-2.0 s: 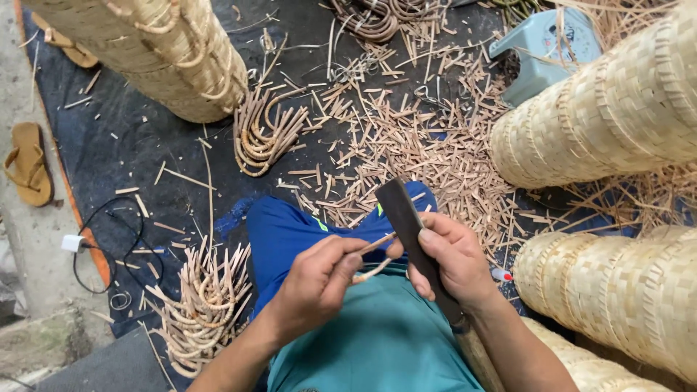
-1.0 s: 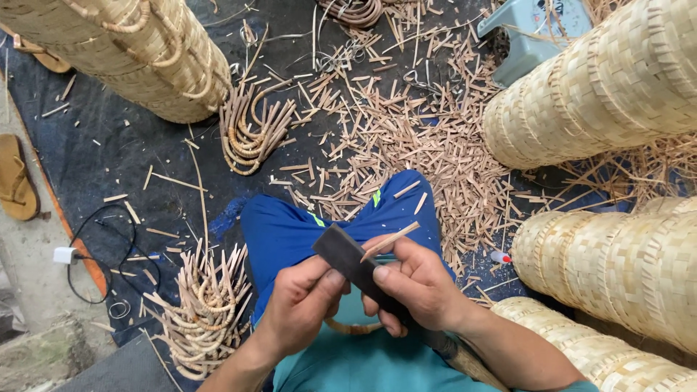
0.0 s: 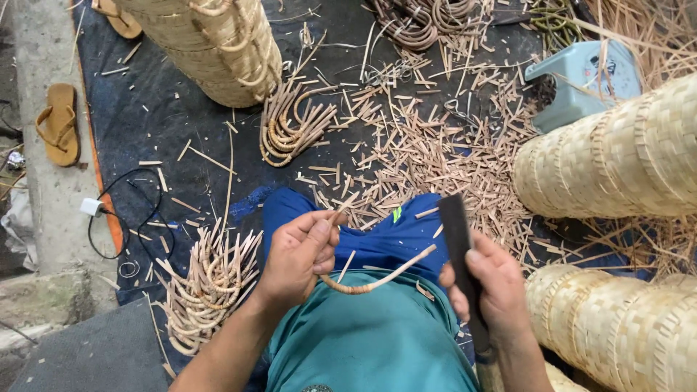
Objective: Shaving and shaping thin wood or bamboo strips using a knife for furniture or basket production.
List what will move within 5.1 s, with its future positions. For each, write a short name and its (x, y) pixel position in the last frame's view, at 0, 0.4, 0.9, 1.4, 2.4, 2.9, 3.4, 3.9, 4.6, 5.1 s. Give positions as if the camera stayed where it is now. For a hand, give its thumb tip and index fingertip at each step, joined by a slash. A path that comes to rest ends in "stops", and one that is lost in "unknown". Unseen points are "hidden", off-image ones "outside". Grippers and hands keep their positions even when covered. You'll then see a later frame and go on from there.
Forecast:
knife with dark blade and wooden handle: (470, 294) (449, 305) (432, 316) (576, 295) (413, 265) (404, 238) (351, 237) (423, 291) (434, 310) (430, 307)
U-shaped rattan basket handle: (348, 289) (345, 270) (340, 232) (279, 238) hidden hidden hidden hidden hidden hidden
U-shaped rattan basket handle: hidden hidden hidden hidden hidden (236, 159) (232, 195) (341, 253) (349, 299) (347, 329)
left hand: (326, 223)/(343, 220) (333, 228)/(325, 195) (388, 264)/(401, 254) (331, 263)/(333, 255) (220, 291)/(197, 292) (256, 172)/(243, 160) (262, 193)/(266, 193) (326, 226)/(314, 195) (354, 247)/(366, 242) (352, 273)/(369, 265)
right hand: (473, 251)/(451, 236) (439, 243)/(425, 255) (418, 265)/(400, 254) (598, 224)/(589, 210) (408, 226)/(395, 219) (408, 230)/(402, 225) (344, 206)/(337, 202) (417, 239)/(399, 262) (418, 259)/(406, 232) (416, 251)/(400, 242)

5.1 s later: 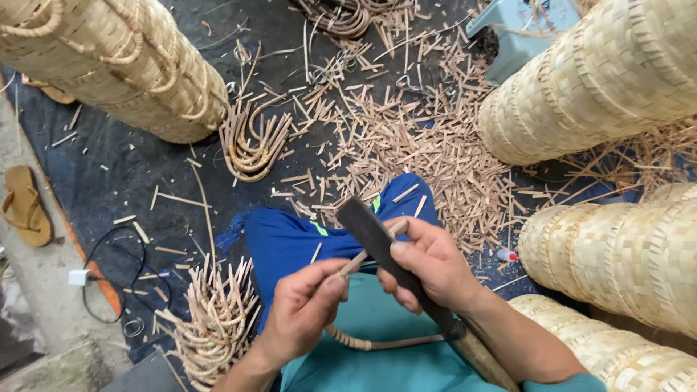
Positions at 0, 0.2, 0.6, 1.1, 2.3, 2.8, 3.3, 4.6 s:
knife with dark blade and wooden handle: (423, 296) (405, 315) (444, 284) (403, 318) (420, 299) (414, 318) (421, 310) (532, 272)
U-shaped rattan basket handle: (346, 339) (351, 335) (352, 351) (349, 349) (345, 355) (355, 354) (352, 358) (351, 342)
left hand: (339, 281)/(355, 268) (342, 276)/(355, 268) (332, 296)/(345, 295) (345, 286)/(357, 290) (342, 305)/(354, 284) (342, 272)/(350, 272) (341, 307)/(352, 288) (332, 300)/(341, 284)
right hand: (396, 244)/(380, 238) (378, 265)/(364, 247) (424, 239)/(411, 227) (380, 276)/(365, 261) (397, 261)/(373, 260) (396, 275)/(382, 252) (400, 271)/(379, 264) (525, 211)/(517, 192)

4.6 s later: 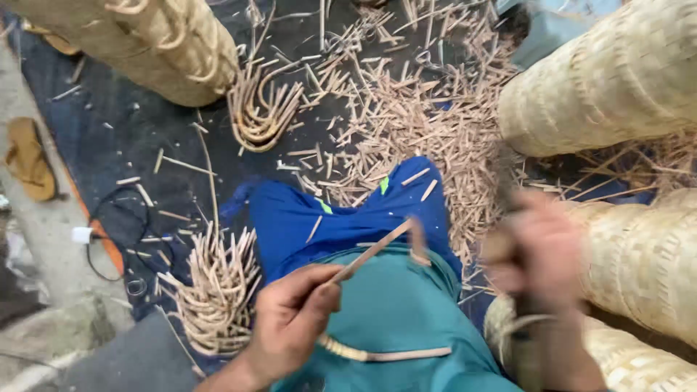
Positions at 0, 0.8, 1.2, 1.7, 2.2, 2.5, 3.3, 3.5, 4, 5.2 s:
knife with dark blade and wooden handle: (521, 278) (547, 258) (407, 311) (547, 256) (407, 304) (423, 301) (426, 294) (427, 291) (403, 322) (399, 323)
U-shaped rattan basket handle: (342, 348) (307, 368) (332, 373) (286, 340) (326, 369) (323, 370) (316, 273) (296, 262) (283, 272) (266, 274)
left hand: (322, 307)/(331, 290) (302, 318)/(311, 301) (323, 315)/(333, 300) (312, 304)/(319, 290) (321, 313)/(332, 296) (325, 323)/(331, 300) (293, 247)/(264, 217) (349, 284)/(350, 257) (348, 292)/(360, 285) (345, 299)/(345, 292)
right hand: (514, 217)/(506, 198) (571, 201)/(542, 198) (392, 268)/(381, 258) (494, 219)/(473, 212) (394, 261)/(377, 249) (407, 252)/(384, 267) (410, 237)/(391, 242) (416, 237)/(398, 242) (385, 279)/(366, 267) (387, 284)/(365, 273)

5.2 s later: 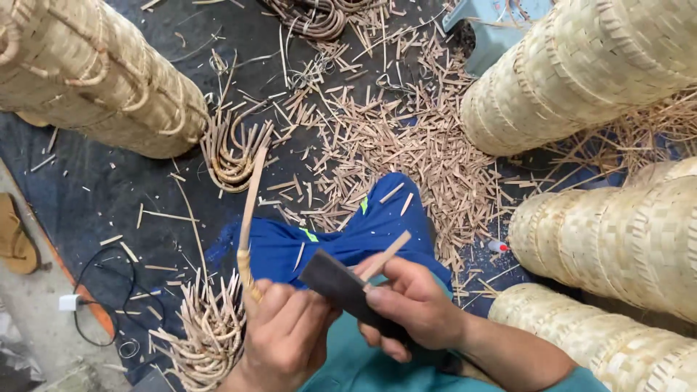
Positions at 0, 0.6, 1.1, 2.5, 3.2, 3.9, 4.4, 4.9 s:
knife with dark blade and wooden handle: (390, 327) (515, 312) (398, 330) (411, 330) (414, 317) (410, 325) (403, 324) (447, 278)
U-shaped rattan basket handle: (251, 285) (161, 364) (260, 291) (241, 325) (238, 307) (221, 345) (217, 339) (206, 353)
left hand: (332, 305)/(330, 298) (319, 339)/(317, 322) (338, 304)/(343, 298) (338, 338)/(328, 318) (330, 319)/(322, 300) (314, 347)/(311, 337) (302, 342)/(291, 328) (281, 359)/(278, 353)
right hand: (375, 287)/(354, 278) (438, 272)/(421, 279) (379, 292)/(362, 281) (396, 291)/(376, 294) (394, 274)/(385, 259) (397, 291)/(391, 294) (380, 281)/(363, 275) (407, 261)/(398, 249)

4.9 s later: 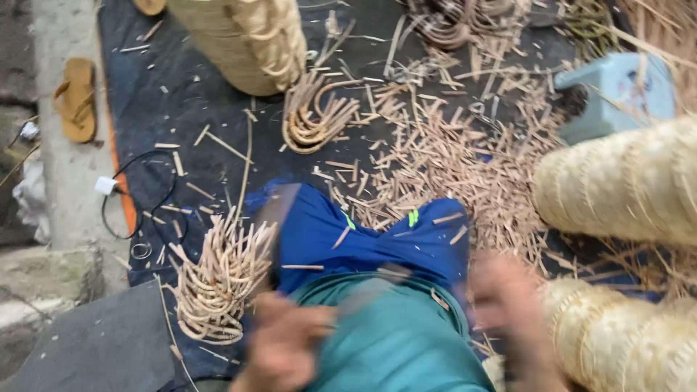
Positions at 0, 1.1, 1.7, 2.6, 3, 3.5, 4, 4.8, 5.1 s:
knife with dark blade and wooden handle: (505, 321) (469, 236) (431, 282) (440, 331) (559, 337) (429, 335) (445, 335) (523, 322) (514, 327)
U-shaped rattan basket handle: hidden (266, 138) (333, 268) (371, 350) (355, 348) (377, 344) (373, 352) (355, 356) (345, 304)
left hand: (330, 329)/(332, 322) (267, 140)/(256, 136) (345, 250)/(347, 235) (378, 290)/(391, 281) (358, 285)/(370, 276) (391, 282)/(405, 277) (380, 295)/(394, 284) (356, 301)/(369, 283) (335, 242)/(347, 228)
right hand: (470, 288)/(461, 274) (475, 238)/(468, 231) (424, 226)/(407, 218) (430, 279)/(417, 263) (565, 269)/(548, 248) (420, 291)/(408, 269) (437, 285)/(423, 270) (527, 265)/(502, 252) (522, 281)/(495, 263)

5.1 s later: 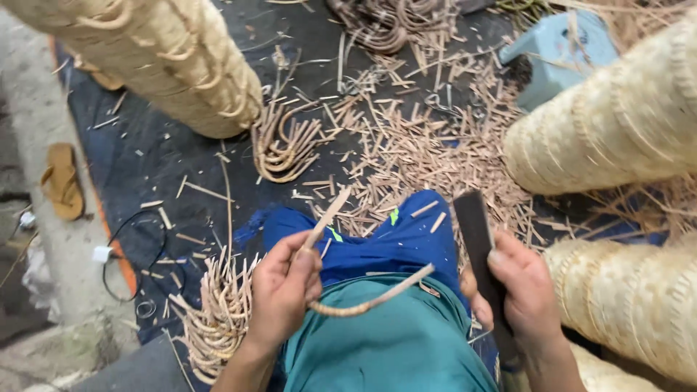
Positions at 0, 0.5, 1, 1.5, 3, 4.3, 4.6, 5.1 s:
knife with dark blade and wooden handle: (493, 298) (456, 297) (426, 321) (467, 310) (422, 329) (488, 315) (424, 329) (491, 310)
U-shaped rattan basket handle: (329, 310) (326, 258) (320, 247) (295, 253) (300, 264) (263, 279) (296, 277) (248, 301)
left hand: (307, 252)/(318, 236) (377, 289)/(372, 248) (372, 281)/(385, 270) (357, 282)/(363, 269) (362, 300)/(366, 280) (328, 310)/(333, 293) (361, 310)/(366, 287) (321, 333)/(322, 312)
right hand: (492, 252)/(465, 239) (449, 240)/(431, 247) (413, 275)/(397, 264) (449, 259)/(441, 238) (410, 290)/(393, 279) (472, 250)/(455, 241) (413, 288)/(395, 280) (468, 246)/(452, 243)

